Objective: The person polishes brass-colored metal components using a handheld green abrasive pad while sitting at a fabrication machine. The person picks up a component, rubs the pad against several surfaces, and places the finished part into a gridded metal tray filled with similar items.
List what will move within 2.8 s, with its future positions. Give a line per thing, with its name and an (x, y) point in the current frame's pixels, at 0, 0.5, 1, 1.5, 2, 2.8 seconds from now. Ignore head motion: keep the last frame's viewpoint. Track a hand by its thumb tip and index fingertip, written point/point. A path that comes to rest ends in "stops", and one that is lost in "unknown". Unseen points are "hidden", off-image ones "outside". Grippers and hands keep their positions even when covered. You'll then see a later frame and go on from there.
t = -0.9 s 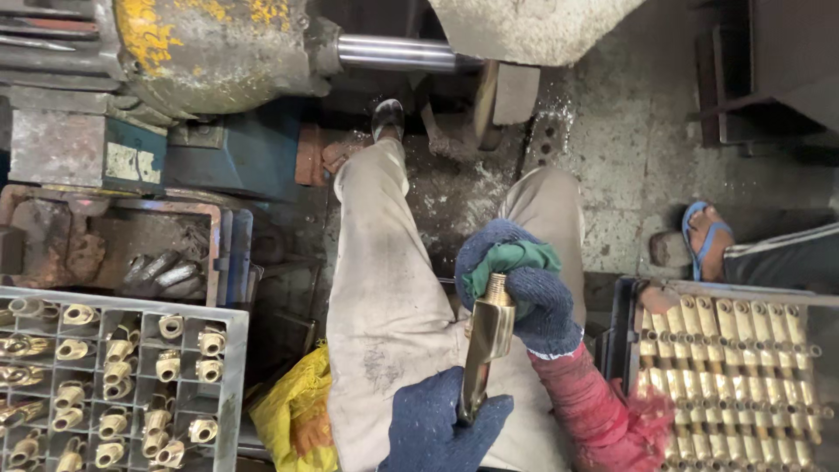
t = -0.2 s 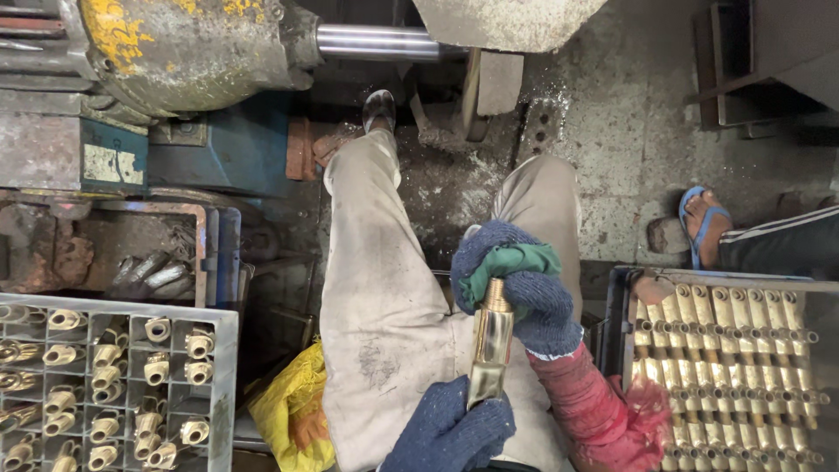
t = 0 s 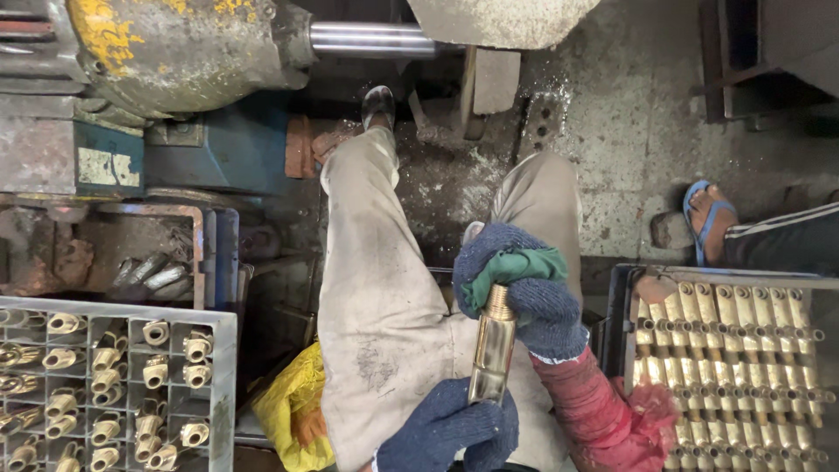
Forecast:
brass faucet body: (494, 346) (499, 343) (504, 326) (511, 311) (516, 291) (525, 314)
green abrasive pad: (519, 269) (532, 260) (542, 245) (542, 235) (538, 243) (542, 279)
left hand: (496, 417)/(502, 435) (482, 399)/(495, 431) (473, 368)/(478, 433) (484, 354)/(523, 393) (512, 370)/(493, 336) (521, 364)/(515, 326)
right hand: (519, 291)/(486, 291) (531, 288)/(498, 270) (527, 258)/(500, 265) (539, 247)/(508, 245) (531, 253)/(528, 229) (519, 306)/(524, 268)

